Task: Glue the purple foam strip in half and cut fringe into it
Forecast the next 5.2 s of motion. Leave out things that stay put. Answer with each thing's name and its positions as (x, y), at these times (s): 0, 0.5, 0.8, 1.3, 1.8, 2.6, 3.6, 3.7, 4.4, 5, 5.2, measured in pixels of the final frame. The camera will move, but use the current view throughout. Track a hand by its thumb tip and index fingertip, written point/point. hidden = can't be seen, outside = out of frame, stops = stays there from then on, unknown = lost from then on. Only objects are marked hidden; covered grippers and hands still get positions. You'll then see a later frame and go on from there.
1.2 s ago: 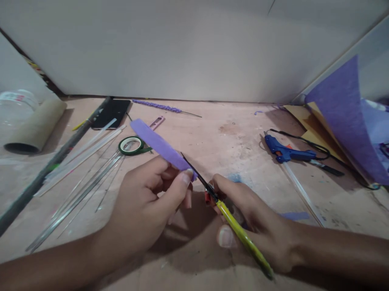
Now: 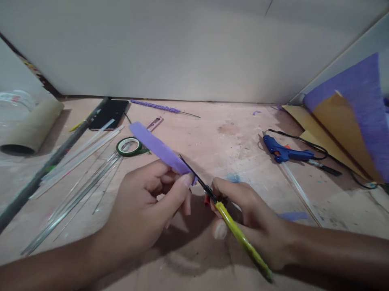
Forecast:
purple foam strip: (162, 151) (165, 150) (167, 155) (167, 158) (167, 161) (166, 164) (169, 168) (170, 169) (171, 171) (175, 177) (175, 176)
left hand: (192, 175)/(187, 202) (189, 176)/(187, 200) (188, 179)/(190, 208) (191, 182)/(187, 216) (192, 186)/(189, 212) (196, 190)/(187, 219) (192, 189)/(188, 219) (194, 190)/(190, 217) (199, 191)/(188, 223) (204, 198)/(192, 230) (203, 195)/(196, 227)
right hand: (196, 239)/(217, 221) (195, 236)/(222, 221) (201, 247)/(218, 222) (199, 240)/(215, 227) (198, 241)/(218, 226) (195, 249)/(213, 230) (199, 250)/(220, 232) (200, 251)/(222, 235) (199, 239)/(218, 235) (199, 242)/(221, 233) (208, 246)/(212, 234)

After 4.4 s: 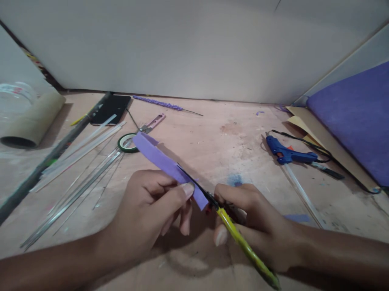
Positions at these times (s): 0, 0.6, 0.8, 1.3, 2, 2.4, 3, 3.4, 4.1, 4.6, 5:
purple foam strip: (173, 169) (177, 175) (177, 174) (179, 169) (181, 165) (180, 171) (181, 174) (181, 176) (185, 181) (189, 180) (192, 182)
yellow-handled scissors: (222, 213) (221, 212) (229, 209) (227, 214) (223, 213) (223, 213) (222, 214) (222, 214) (221, 213) stops
left hand: (201, 190)/(190, 221) (207, 198)/(193, 229) (206, 194)/(198, 226) (203, 187)/(198, 219) (192, 182)/(188, 204) (189, 186)/(184, 213) (196, 189)/(186, 217) (198, 190)/(185, 216) (195, 195)/(187, 219) (194, 187)/(187, 201) (194, 187)/(186, 210)
right hand: (200, 239)/(219, 234) (200, 242)/(223, 233) (211, 246)/(214, 233) (205, 251)/(226, 227) (200, 246)/(210, 230) (197, 244)/(217, 228) (197, 244)/(218, 230) (198, 243)/(223, 232) (199, 245)/(222, 232) (200, 244)/(219, 231) (199, 233)/(221, 227)

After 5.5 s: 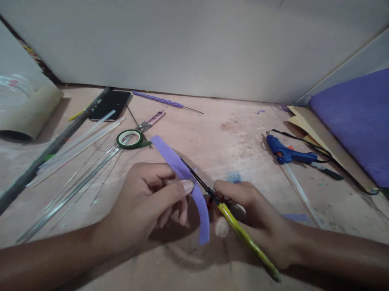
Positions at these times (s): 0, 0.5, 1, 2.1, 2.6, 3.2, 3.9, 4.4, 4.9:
purple foam strip: (194, 184) (199, 194) (195, 194) (199, 201) (198, 203) (201, 211) (203, 204) (186, 170) (209, 215)
yellow-handled scissors: (223, 209) (223, 211) (220, 213) (220, 211) (219, 210) (234, 166) (237, 145) (228, 158) (242, 148)
left hand: (196, 182)/(189, 206) (203, 194)/(189, 216) (198, 183)/(191, 209) (198, 188)/(191, 217) (199, 192)/(191, 222) (210, 222)/(190, 246) (190, 181)/(195, 189) (174, 162)/(185, 169) (199, 198)/(222, 208)
right hand: (199, 230)/(218, 224) (196, 241)/(212, 227) (199, 248)/(226, 231) (198, 239)/(220, 228) (197, 240)/(223, 229) (218, 172)/(230, 187) (219, 156)/(242, 162) (210, 172)/(225, 172) (219, 172)/(229, 162)

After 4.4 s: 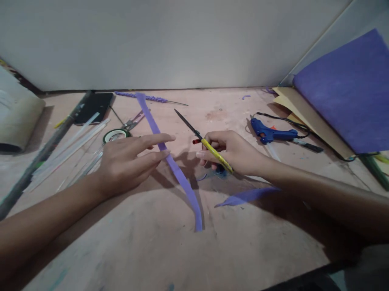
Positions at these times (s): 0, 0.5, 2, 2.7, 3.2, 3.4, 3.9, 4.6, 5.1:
purple foam strip: (170, 160) (187, 194) (203, 211) (199, 211) (199, 215) stops
yellow-handled scissors: (205, 143) (211, 131) (197, 183) (197, 188) (198, 189) (198, 190) stops
left hand: (158, 154)/(169, 159) (182, 183)/(199, 187) (166, 157)/(166, 184) (159, 158)/(158, 191) (163, 158)/(166, 187) (160, 160)/(162, 190) (160, 159)/(159, 194) (166, 163)/(162, 194) (171, 168)/(161, 198)
right hand: (189, 158)/(206, 157) (188, 155)/(206, 147) (170, 199)/(201, 194) (171, 209)/(205, 203) (168, 212)/(197, 204) (172, 209)/(198, 205) (166, 219)/(212, 207) (168, 215)/(204, 209) (167, 217)/(207, 208)

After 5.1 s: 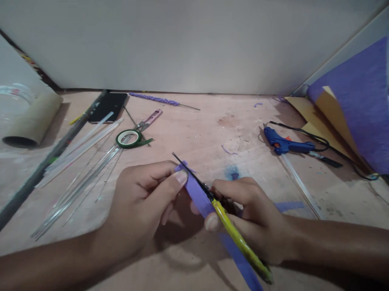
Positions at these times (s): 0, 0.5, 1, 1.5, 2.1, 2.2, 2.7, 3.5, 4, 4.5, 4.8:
purple foam strip: (221, 230) (219, 228) (188, 232) (159, 237) (193, 165) (166, 167) (172, 167) (187, 196) (221, 171) (221, 179) (216, 182)
yellow-handled scissors: (217, 205) (220, 194) (237, 145) (217, 165) (225, 142) (223, 161) (217, 161) (233, 151) (244, 131) (242, 132) (237, 143)
left hand: (190, 175)/(179, 207) (189, 173)/(186, 199) (214, 201)/(199, 195) (200, 184)/(191, 191) (188, 175)/(188, 183) (194, 188)/(189, 200) (174, 167)/(175, 170) (217, 173)/(203, 201) (242, 261)/(229, 276) (236, 247)/(218, 242) (228, 206)/(208, 219)
right hand: (189, 231)/(225, 222) (197, 212)/(225, 214) (203, 176)/(218, 166) (211, 188)/(218, 181) (221, 160)/(226, 156) (223, 170)/(231, 169) (217, 171)/(216, 167) (203, 161)/(220, 156) (212, 151)/(232, 139) (209, 152)/(232, 144) (201, 163)/(230, 153)

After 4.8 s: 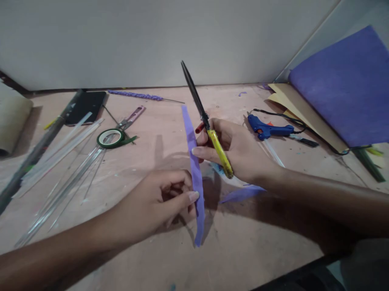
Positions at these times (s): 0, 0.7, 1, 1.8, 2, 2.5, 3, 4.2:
purple foam strip: (196, 171) (158, 149) (158, 154) (159, 159) (160, 159) (158, 160) (156, 160) (152, 153)
yellow-handled scissors: (211, 133) (199, 179) (198, 183) (196, 186) (196, 187) (196, 188) (194, 188) (196, 185)
left hand: (208, 193)/(192, 208) (164, 157)/(159, 162) (169, 163)/(163, 173) (175, 168)/(170, 182) (176, 169)/(171, 184) (175, 168)/(169, 188) (173, 172)/(171, 188) (159, 160)/(159, 184)
right hand: (176, 155)/(208, 143) (170, 195)/(198, 190) (170, 200)/(198, 195) (163, 206)/(189, 202) (164, 205)/(201, 200) (164, 210)/(186, 205) (164, 213)/(173, 203) (168, 207)/(202, 200)

